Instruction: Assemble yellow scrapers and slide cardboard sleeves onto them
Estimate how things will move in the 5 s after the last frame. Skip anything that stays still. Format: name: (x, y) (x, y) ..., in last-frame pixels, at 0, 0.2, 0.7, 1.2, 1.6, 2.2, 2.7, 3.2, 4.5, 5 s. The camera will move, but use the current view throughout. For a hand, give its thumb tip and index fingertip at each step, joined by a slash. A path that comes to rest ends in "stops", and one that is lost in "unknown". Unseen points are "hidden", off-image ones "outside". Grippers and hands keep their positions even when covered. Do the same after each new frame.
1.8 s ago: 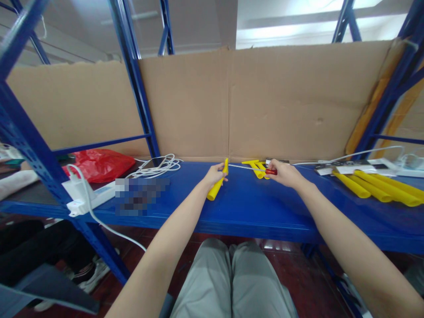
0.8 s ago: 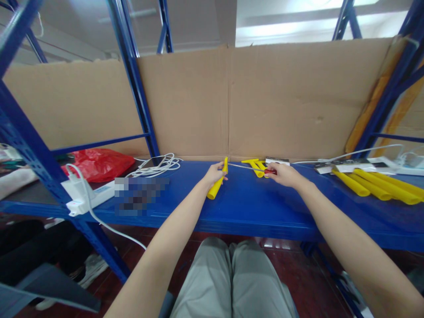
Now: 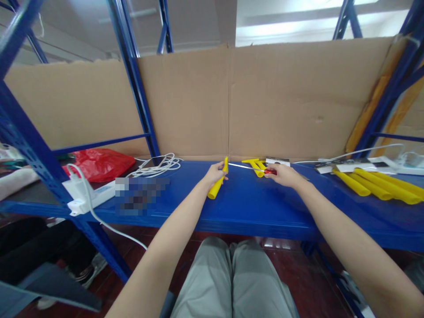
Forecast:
red-handled screwdriver: (261, 170) (261, 171) (261, 170) (262, 171) (261, 172) (261, 174) (261, 174) (261, 174) (265, 178) (273, 179)
right hand: (266, 174)/(267, 174) (264, 174)/(265, 173) (266, 173)/(268, 175) (266, 174)/(268, 173) (265, 175)/(267, 177) (264, 178)/(267, 179) (265, 178)/(267, 180) (263, 177)/(265, 179) (270, 181)/(271, 181) (279, 182)/(280, 182)

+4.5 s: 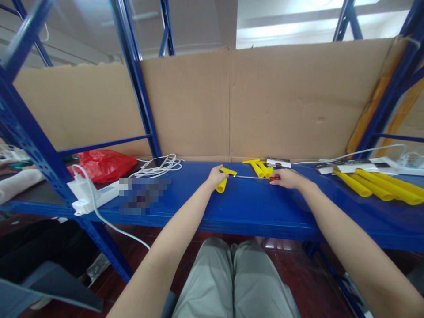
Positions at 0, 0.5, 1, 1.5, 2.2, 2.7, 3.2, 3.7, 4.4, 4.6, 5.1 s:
red-handled screwdriver: (266, 178) (274, 180) stops
black and white cardboard sleeve: (279, 163) (279, 163) (279, 163) (279, 163) (279, 163) (279, 163) (280, 153) (280, 142) (245, 151) stops
left hand: (229, 177)/(222, 165) (229, 172)/(224, 164) (224, 171)/(223, 162) (233, 179)/(238, 175) (227, 169)/(232, 166) (227, 170)/(233, 169) (228, 171)/(233, 169) (226, 170)/(232, 168) (237, 166)/(238, 168) (235, 163)/(236, 163) (235, 164)/(234, 164)
right hand: (271, 181)/(272, 182) (280, 183)/(281, 182) (282, 181)/(282, 181) (285, 178)/(282, 179) (294, 170)/(289, 171) (293, 165)/(293, 165) unknown

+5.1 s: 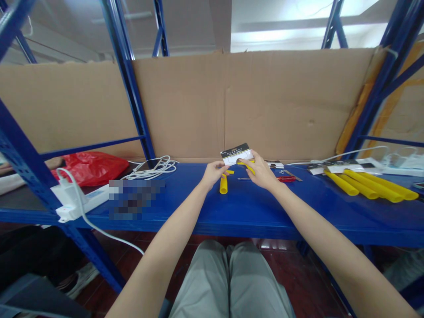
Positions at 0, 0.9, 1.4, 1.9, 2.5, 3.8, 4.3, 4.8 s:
yellow scraper: (224, 181) (224, 181) (224, 181) (224, 179) (219, 174) (213, 168) (213, 170) (213, 174)
black and white cardboard sleeve: (237, 155) (236, 155) (241, 157) (245, 165) (244, 162) (238, 163) stops
left hand: (230, 166)/(229, 166) (228, 163)/(225, 165) (220, 168)/(221, 164) (229, 182)/(223, 172) (222, 175)/(216, 169) (215, 162)/(216, 160) (216, 162)/(218, 160) (213, 162)/(215, 161)
right hand: (249, 168)/(238, 160) (249, 161)/(246, 157) (254, 160)/(255, 162) (256, 158)/(256, 161) (255, 156)/(257, 159) (250, 160)/(253, 163) stops

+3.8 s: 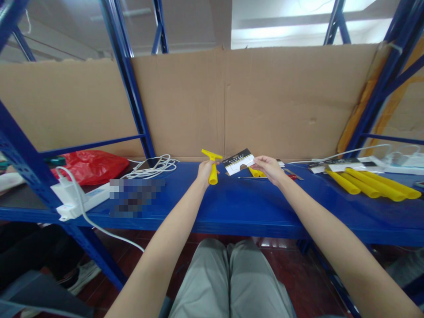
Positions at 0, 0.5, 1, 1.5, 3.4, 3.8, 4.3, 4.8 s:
yellow scraper: (213, 166) (213, 169) (213, 172) (213, 170) hidden (231, 171) (233, 180) (233, 178)
black and white cardboard sleeve: (238, 162) (239, 163) (237, 163) (235, 165) (228, 166) (223, 163) stops
left hand: (215, 161)/(217, 159) (216, 161)/(219, 159) (213, 160)/(215, 159) (206, 160)/(206, 159) unknown
right hand: (250, 158)/(253, 161) (249, 159)/(253, 161) (249, 160)/(253, 161) (246, 167)/(251, 165) (238, 166)/(246, 168) (233, 160)/(240, 163) (232, 163)/(240, 166) (235, 166)/(239, 167)

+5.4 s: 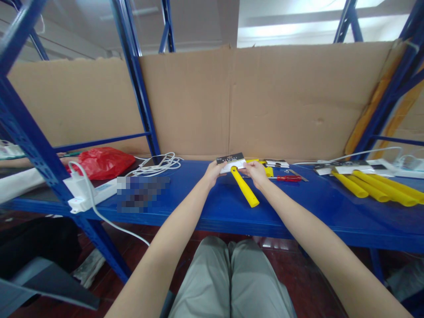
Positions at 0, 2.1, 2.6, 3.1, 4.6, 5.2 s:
yellow scraper: (241, 183) (329, 153) (362, 181) hidden (367, 189) (367, 189)
black and white cardboard sleeve: (231, 163) (307, 143) (343, 167) hidden (349, 169) (349, 169)
yellow scraper handle: hidden (255, 168) (255, 168) (255, 168) (253, 167) (232, 174)
left hand: (228, 161)/(227, 161) (225, 162)/(221, 160) (225, 163)/(222, 160) (225, 164)/(224, 161) (224, 169)/(227, 167) (228, 175)/(231, 171)
right hand: (242, 164)/(247, 164) (308, 138)/(306, 145) (350, 179)/(348, 176) (341, 168)/(336, 167) (249, 168)/(247, 167) (231, 176)/(228, 173)

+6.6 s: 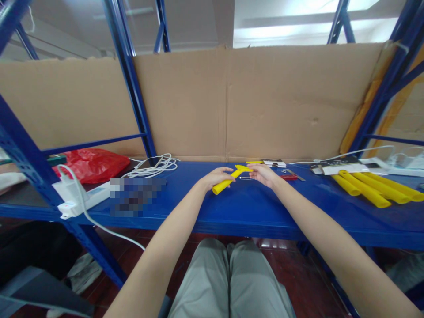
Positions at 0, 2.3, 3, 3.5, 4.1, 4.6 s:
yellow scraper handle: (233, 178) (223, 182) (222, 181) (223, 181) (224, 182) (226, 180)
metal scraper blade: hidden (293, 175) (293, 175) (282, 170) (266, 162) (246, 175)

